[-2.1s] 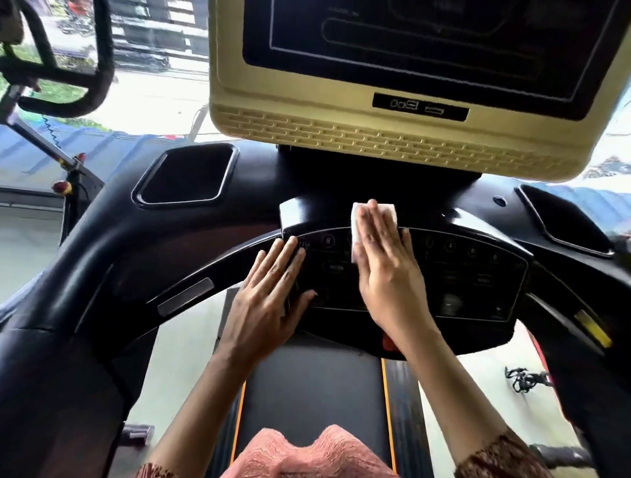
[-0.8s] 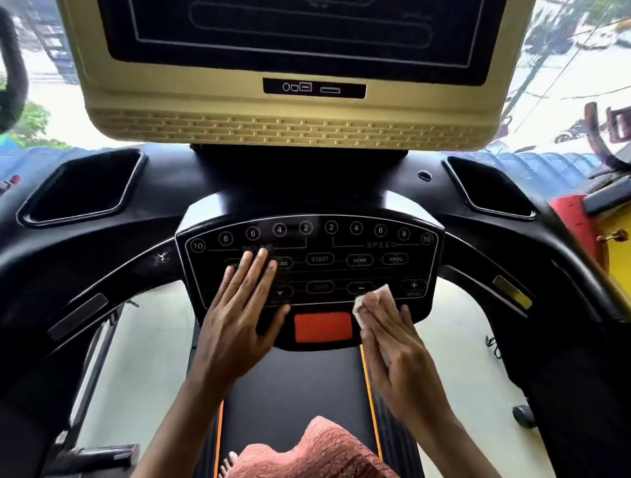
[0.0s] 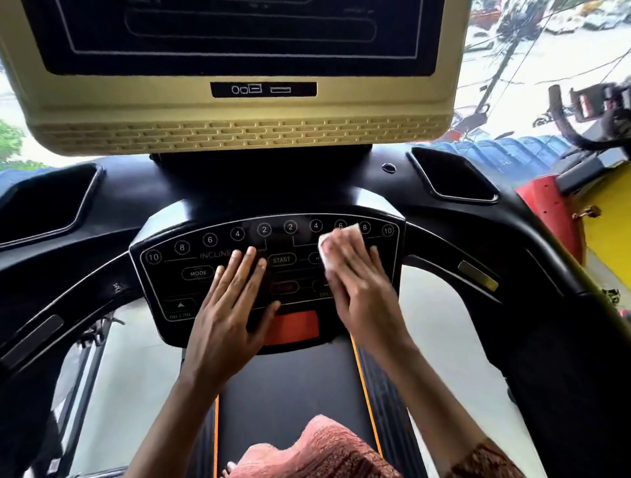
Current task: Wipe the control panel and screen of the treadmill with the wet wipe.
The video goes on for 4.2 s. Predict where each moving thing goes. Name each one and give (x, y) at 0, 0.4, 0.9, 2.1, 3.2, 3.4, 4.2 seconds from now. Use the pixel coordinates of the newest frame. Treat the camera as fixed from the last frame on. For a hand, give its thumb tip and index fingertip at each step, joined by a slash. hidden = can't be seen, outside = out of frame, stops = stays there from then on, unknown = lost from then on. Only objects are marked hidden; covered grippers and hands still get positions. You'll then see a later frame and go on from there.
white wet wipe: (341, 244) (371, 299) (258, 327) (257, 230) outside outside outside
left hand: (273, 297)/(258, 257) (262, 313)/(251, 276) (217, 342)/(206, 303) (201, 236)/(191, 215) outside outside outside
right hand: (333, 269)/(330, 239) (358, 323)/(362, 288) (273, 351)/(258, 322) (261, 233)/(251, 218) outside outside outside

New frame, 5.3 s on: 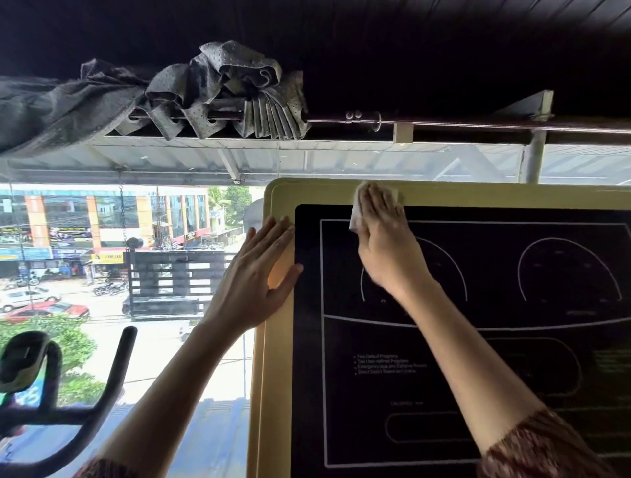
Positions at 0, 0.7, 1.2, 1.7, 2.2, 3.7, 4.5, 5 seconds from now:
white wet wipe: (373, 205) (366, 266) (348, 229) (310, 222) (292, 215) (367, 346) (404, 290) (405, 290)
left hand: (300, 262)/(289, 224) (299, 280)/(287, 240) (298, 295)/(285, 254) (288, 296)/(272, 254) (274, 314)/(263, 272) (295, 360)/(284, 316) stops
right hand: (360, 229)/(365, 194) (355, 292)/(359, 253) (328, 258)/(330, 222) (295, 242)/(296, 212) (279, 244)/(277, 213) (354, 377)/(351, 333) (388, 309)/(400, 273) (377, 313)/(384, 277)

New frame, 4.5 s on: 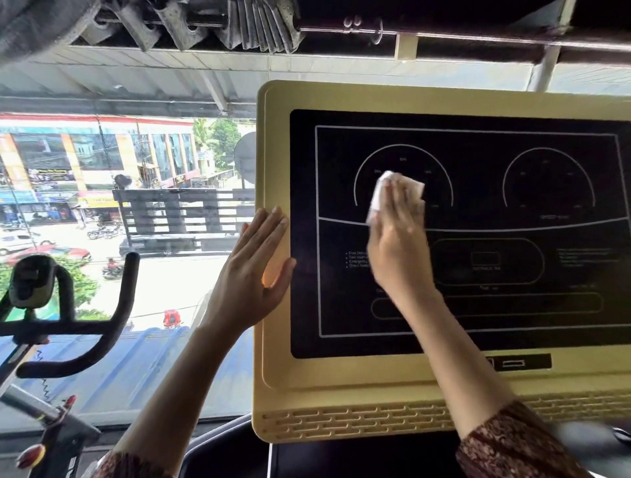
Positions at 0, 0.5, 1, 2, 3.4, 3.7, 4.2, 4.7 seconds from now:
white wet wipe: (395, 195) (396, 194) (337, 194) (279, 251) (405, 246) (379, 351) (391, 330) (428, 312)
left hand: (293, 257)/(283, 219) (293, 257)/(282, 219) (273, 282)/(260, 242) (263, 307)/(251, 268) (295, 325)/(292, 288) (297, 325)/(292, 288) (292, 334)/(287, 294) (296, 335)/(289, 298)
right hand: (379, 213)/(393, 180) (368, 216)/(376, 183) (324, 218)/(326, 183) (279, 281)/(268, 245) (392, 273)/(398, 232) (385, 371)/(370, 335) (395, 361)/(379, 325) (418, 339)/(417, 299)

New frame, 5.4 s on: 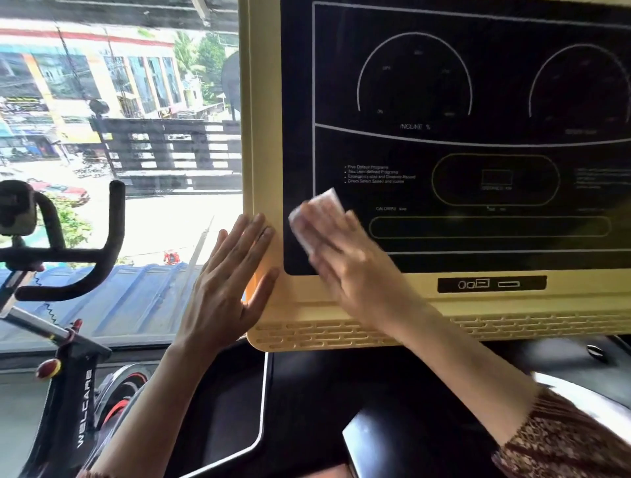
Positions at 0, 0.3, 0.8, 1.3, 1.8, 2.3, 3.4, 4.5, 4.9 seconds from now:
white wet wipe: (317, 217) (319, 203) (274, 199) (272, 257) (374, 266) (343, 296) (439, 296) (395, 294) (304, 260)
left hand: (274, 265)/(264, 225) (259, 270)/(246, 227) (258, 272)/(243, 229) (260, 319)/(258, 284) (266, 314)/(251, 262) (261, 326)/(245, 266) (318, 313)/(314, 271) (318, 314)/(315, 272) (285, 328)/(275, 284)
right hand: (316, 252)/(304, 214) (320, 227)/(304, 193) (284, 229)/(260, 197) (281, 298)/(261, 262) (378, 300)/(359, 265) (366, 322)/(328, 297) (442, 334)/(441, 276) (391, 330)/(382, 272) (324, 303)/(294, 263)

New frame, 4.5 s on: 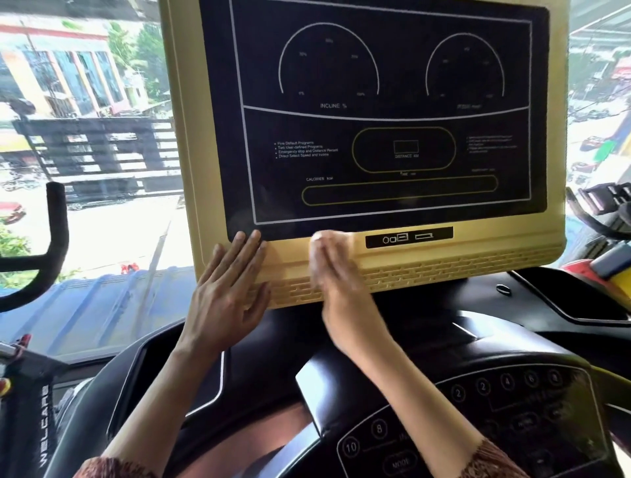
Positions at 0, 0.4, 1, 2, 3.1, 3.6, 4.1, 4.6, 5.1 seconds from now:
white wet wipe: (331, 253) (247, 230) (221, 286) (268, 271) (377, 242) (327, 241) (351, 183) (423, 186) (447, 216)
left hand: (265, 276)/(259, 240) (236, 292)/(223, 254) (208, 306)/(194, 262) (250, 293)/(232, 253) (342, 280)/(328, 247) (299, 279)/(282, 244) (265, 265)/(244, 226) (302, 261)/(297, 225) (360, 260)/(357, 223)
right hand: (332, 286)/(317, 235) (270, 268)/(238, 233) (263, 297)/(218, 289) (297, 291)/(253, 275) (393, 264)/(373, 236) (336, 269)/(315, 237) (347, 205)/(342, 173) (407, 210)/(414, 177) (438, 240)/(439, 207)

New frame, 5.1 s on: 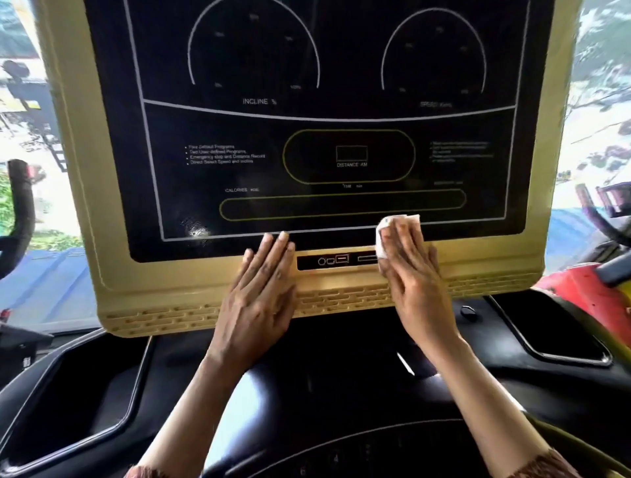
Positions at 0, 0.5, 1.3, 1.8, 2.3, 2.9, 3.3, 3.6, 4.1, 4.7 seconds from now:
white wet wipe: (398, 236) (410, 263) (347, 287) (317, 293) (273, 297) (464, 274) (467, 271) (495, 267) (512, 274) (539, 227)
left hand: (291, 281)/(287, 241) (290, 290)/(283, 251) (227, 322)/(219, 286) (216, 324)/(205, 287) (246, 322)/(234, 285) (389, 288)/(392, 250) (439, 277)/(442, 236) (437, 276)/(440, 236) (440, 279)/(442, 236) (437, 257)/(433, 217)
right hand: (386, 262)/(390, 224) (407, 291)/(400, 257) (359, 313)/(329, 289) (348, 316)/(308, 300) (308, 309)/(276, 300) (484, 291)/(461, 268) (473, 291)/(461, 263) (482, 288)/(487, 256) (501, 286)/(508, 256) (522, 237)/(531, 206)

